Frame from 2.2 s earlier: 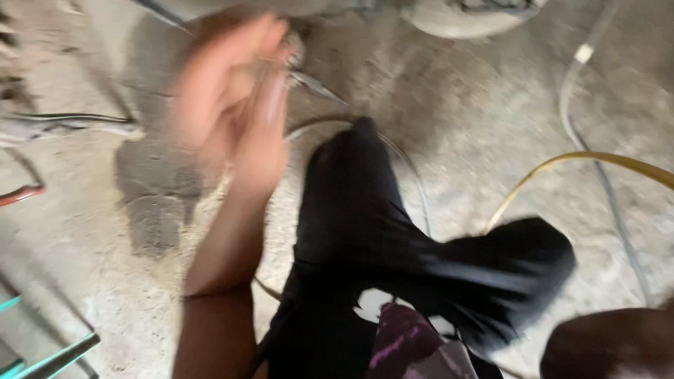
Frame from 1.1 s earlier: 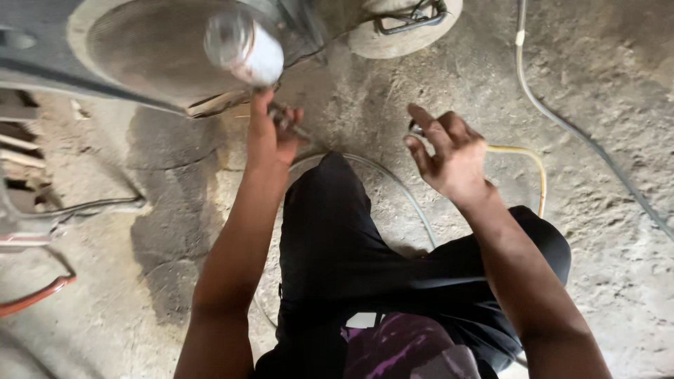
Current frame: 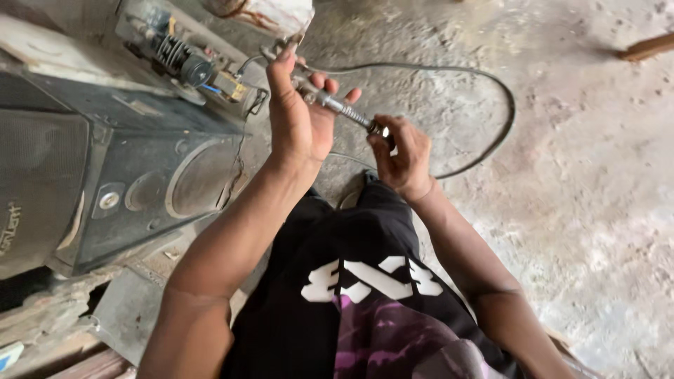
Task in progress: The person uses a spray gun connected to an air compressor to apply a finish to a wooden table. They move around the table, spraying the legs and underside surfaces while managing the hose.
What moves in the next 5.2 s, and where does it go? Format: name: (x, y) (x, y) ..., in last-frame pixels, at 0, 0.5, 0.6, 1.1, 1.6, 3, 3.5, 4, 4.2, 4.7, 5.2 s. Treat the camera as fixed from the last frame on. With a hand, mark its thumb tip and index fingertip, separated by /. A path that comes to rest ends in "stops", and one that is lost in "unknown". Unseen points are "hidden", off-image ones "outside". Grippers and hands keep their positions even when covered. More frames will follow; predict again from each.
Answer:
metal spray gun with paint cup: (295, 68) (380, 65) (382, 70) (304, 38) (320, 14) outside (516, 60) (590, 123) outside outside outside
long yellow and grey air hose: (510, 105) (568, 168) (540, 133) (364, 202) (372, 186) (375, 32) (388, 59) (428, 115) (463, 185) (582, 290) outside
left hand: (287, 56)/(302, 65) (391, 99)/(390, 94) (386, 112)/(383, 107) (311, 70)/(316, 79) (327, 53)/(331, 64) (241, 61)/(237, 62) (261, 49)/(255, 45) (422, 112)/(434, 116) (491, 177)/(506, 182) (606, 273)/(599, 283) outside
right hand: (370, 135)/(379, 118) (390, 167)/(438, 127) (421, 203)/(466, 185) (325, 177)/(348, 143) (336, 190)/(373, 154) (449, 23)/(469, 26) (473, 79)/(496, 94) (531, 151)/(543, 139) (597, 214)/(608, 173) outside outside

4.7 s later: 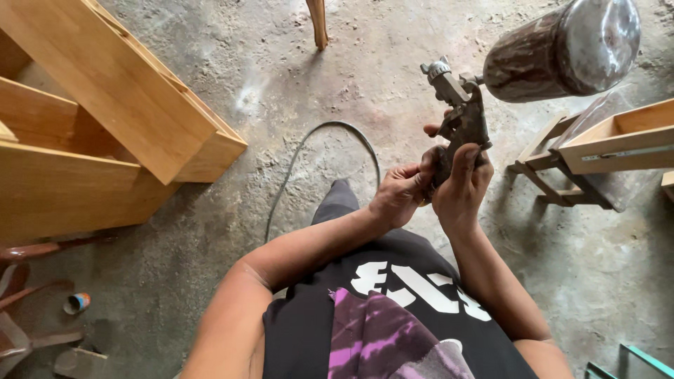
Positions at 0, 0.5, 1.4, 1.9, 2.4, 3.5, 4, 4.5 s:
metal spray gun with paint cup: (467, 100) outside outside outside outside outside outside outside
long yellow and grey air hose: (423, 202) (333, 8) outside outside outside outside outside outside
left hand: (425, 169)/(434, 172) (418, 49)/(428, 48) outside outside outside outside outside outside
right hand: (474, 146)/(450, 114) outside outside outside outside outside outside outside

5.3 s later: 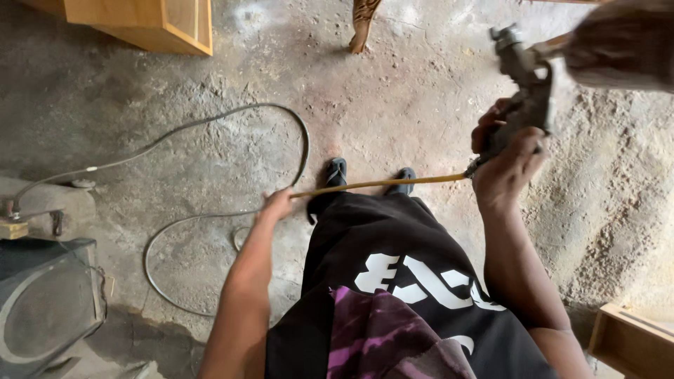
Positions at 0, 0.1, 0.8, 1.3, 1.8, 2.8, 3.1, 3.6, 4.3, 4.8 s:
metal spray gun with paint cup: (532, 76) (494, 70) (444, 19) (635, 30) outside outside (667, 125) outside outside (450, 79)
long yellow and grey air hose: (363, 184) (348, 179) (352, 129) (523, 120) (612, 124) outside (657, 191) (617, 168) (467, 159) (379, 122)
left hand: (300, 196)/(298, 192) (278, 200)/(277, 196) (301, 176)/(298, 173) (463, 152)/(460, 143) (539, 144)/(536, 134) outside/(667, 106) (642, 84)/(590, 114) (549, 82)/(533, 104) (440, 167)/(437, 164) (362, 130)/(362, 127)
right hand: (533, 129)/(500, 102) (497, 111)/(472, 90) (444, 39)/(438, 50) (631, 49)/(614, 59) outside outside outside/(644, 142) outside/(668, 134) outside (454, 104)/(449, 93)

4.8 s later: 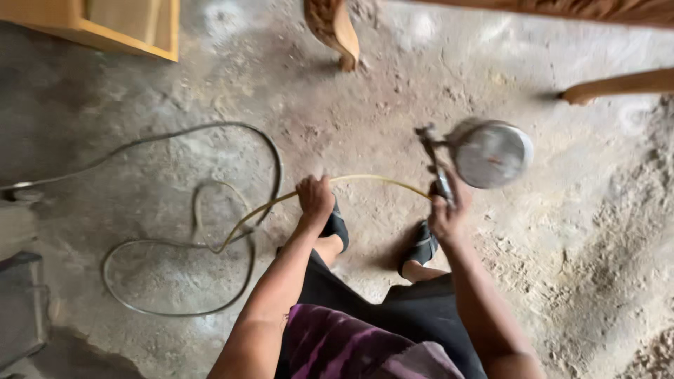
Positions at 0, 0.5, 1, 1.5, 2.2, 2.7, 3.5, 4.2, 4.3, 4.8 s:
metal spray gun with paint cup: (442, 153) (436, 190) (423, 106) (426, 98) (403, 86) (416, 79) (368, 123) (369, 123) (352, 113) (343, 116)
long yellow and grey air hose: (353, 177) (353, 214) (345, 132) (353, 156) (307, 133) (347, 138) (296, 158) (338, 149) (289, 199) (296, 208)
left hand: (327, 187)/(328, 181) (323, 211)/(318, 211) (334, 131)/(324, 136) (342, 141)/(333, 138) (347, 133)/(347, 137) (335, 123)/(329, 126) (335, 139)/(339, 133) (324, 159)/(326, 158) (328, 167)/(327, 168) (339, 175)/(340, 175)
right hand: (442, 200)/(441, 172) (432, 226)/(428, 206) (436, 138)/(418, 111) (437, 112)/(415, 114) (407, 89)/(394, 101) (424, 89)/(405, 99) (377, 145)/(388, 135) (366, 132)/(375, 121) (354, 126)/(369, 119) (343, 135)/(360, 126)

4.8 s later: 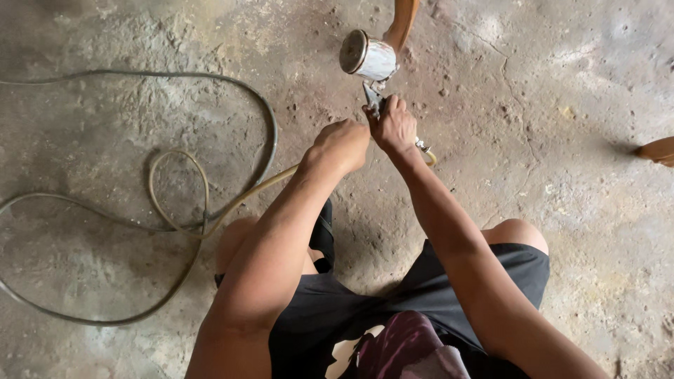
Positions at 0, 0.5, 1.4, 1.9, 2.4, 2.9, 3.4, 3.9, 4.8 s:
metal spray gun with paint cup: (373, 82) (420, 80) outside outside outside outside outside outside outside
long yellow and grey air hose: (274, 180) (281, 138) (472, 54) (626, 133) outside (530, 55) (406, 23) (589, 68) (573, 105)
left hand: (351, 147)/(352, 149) (351, 128)/(349, 129) (432, 72)/(417, 68) (535, 132)/(544, 117) (588, 165)/(600, 148) (451, 83)/(452, 69) (375, 64)/(368, 57) (494, 93)/(498, 79) (498, 103)/(493, 93)
right hand: (366, 108)/(391, 104) (401, 103)/(412, 108) outside outside outside outside (462, 29)/(480, 2) outside outside

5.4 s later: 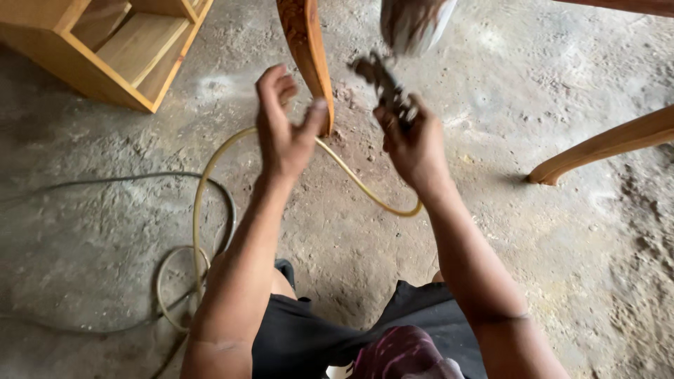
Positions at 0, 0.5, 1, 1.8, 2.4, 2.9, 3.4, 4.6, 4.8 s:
metal spray gun with paint cup: (390, 74) (375, 126) (380, 128) (390, 143) (400, 125) (423, 143) (434, 144) outside outside
long yellow and grey air hose: (332, 156) (343, 197) (347, 201) (350, 211) (368, 215) (376, 220) (388, 221) (434, 206) (451, 196)
left hand: (327, 106)/(286, 66) (414, 100)/(384, 64) (409, 99)/(383, 70) unknown
right hand: (385, 113)/(405, 96) (359, 177)/(367, 161) (364, 177)/(372, 158) (384, 183)/(391, 167) (385, 191)/(389, 171) (397, 192)/(405, 169) (415, 177)/(422, 166) outside outside

